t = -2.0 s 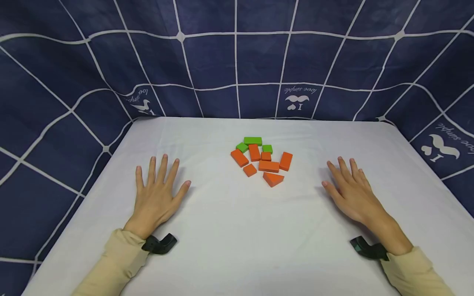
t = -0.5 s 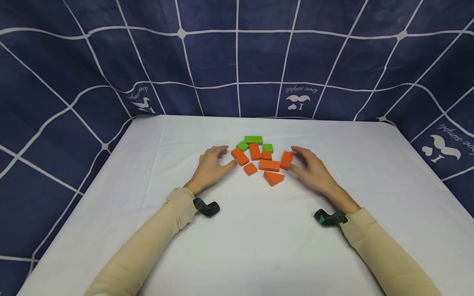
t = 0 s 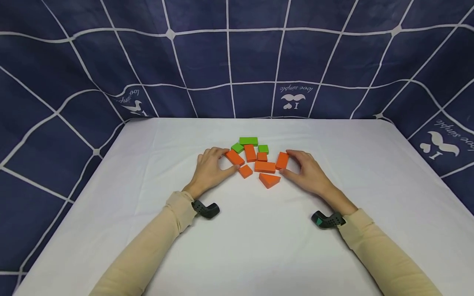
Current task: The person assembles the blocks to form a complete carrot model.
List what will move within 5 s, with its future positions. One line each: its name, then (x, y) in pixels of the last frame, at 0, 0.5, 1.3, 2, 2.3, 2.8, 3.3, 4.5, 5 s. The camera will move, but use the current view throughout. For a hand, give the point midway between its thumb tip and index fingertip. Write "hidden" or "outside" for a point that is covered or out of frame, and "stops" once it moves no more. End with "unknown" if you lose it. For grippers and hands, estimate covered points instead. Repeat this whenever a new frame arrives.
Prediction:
orange rectangular block: (235, 158) (233, 156) (235, 168) (238, 187) (238, 190) (238, 193) (239, 192) (240, 188) (240, 188)
orange rectangular block: (282, 160) (282, 160) (283, 159) (270, 172) (259, 190) (252, 199) (251, 193) (251, 188) (252, 187)
orange triangular block: (269, 180) (269, 180) (269, 180) (269, 180) (270, 178) (271, 174) (273, 167) (276, 164) (276, 164)
left hand: (229, 159) (228, 156) (230, 170) (234, 190) (234, 192) (234, 196) (234, 195) (236, 189) (236, 189)
right hand: (283, 161) (284, 161) (283, 160) (268, 174) (257, 192) (249, 201) (248, 196) (248, 189) (249, 189)

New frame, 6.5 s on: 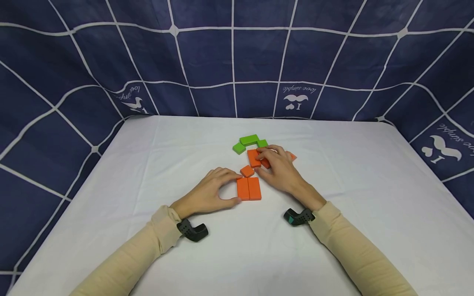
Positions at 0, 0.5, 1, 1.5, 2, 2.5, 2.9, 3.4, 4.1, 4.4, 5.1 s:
orange rectangular block: (254, 158) (255, 160) (256, 159) (259, 163) (264, 178) (269, 186) (266, 188) (265, 189) (264, 188) stops
right hand: (254, 165) (253, 158) (253, 158) (256, 163) (259, 179) (263, 187) (262, 191) (261, 192) (260, 190) (257, 181) (244, 169)

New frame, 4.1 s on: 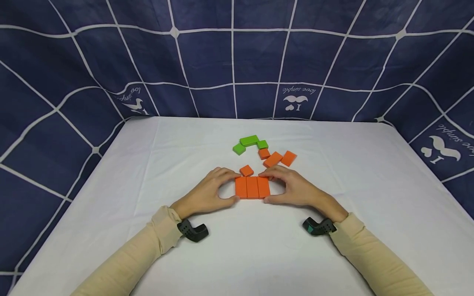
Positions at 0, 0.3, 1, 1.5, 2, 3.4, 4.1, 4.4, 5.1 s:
small orange square block: (247, 171) (247, 171) (245, 171) (247, 170) (249, 168) (250, 201) stops
right hand: (260, 190) (257, 181) (244, 169) (246, 170) (249, 168) (249, 204) (249, 209) stops

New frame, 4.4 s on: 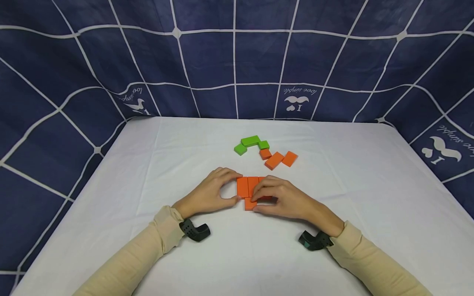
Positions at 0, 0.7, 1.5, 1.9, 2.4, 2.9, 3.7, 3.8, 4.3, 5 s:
small orange square block: (265, 154) (265, 154) (265, 154) (265, 154) (264, 154) (264, 155) (261, 159) (261, 159) (260, 162) (263, 185)
right hand: (252, 209) (251, 210) (254, 189) (259, 167) (263, 156) (264, 156) (263, 159) (263, 160) (262, 162) (266, 187)

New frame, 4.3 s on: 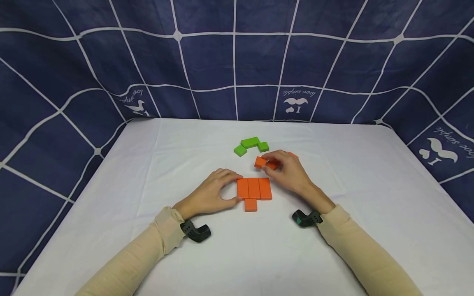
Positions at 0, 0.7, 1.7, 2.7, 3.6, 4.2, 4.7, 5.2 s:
small orange square block: (260, 163) (263, 186) (263, 203) stops
right hand: (262, 163) (266, 188) (265, 206) (263, 209) (277, 172) (279, 161) (280, 167) (280, 170)

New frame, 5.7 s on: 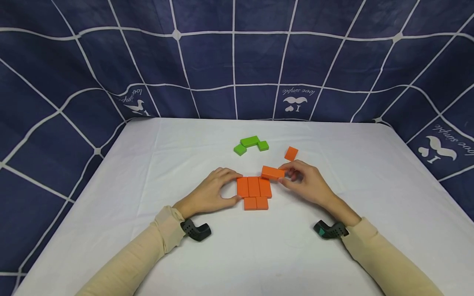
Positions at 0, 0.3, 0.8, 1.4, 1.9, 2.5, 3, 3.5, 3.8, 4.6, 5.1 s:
orange rectangular block: (273, 173) (269, 183) (259, 205) (258, 214) stops
right hand: (279, 177) (274, 187) (265, 208) (263, 218) (263, 220) (263, 220) (260, 216) (260, 214) (269, 191) (292, 157) (294, 156)

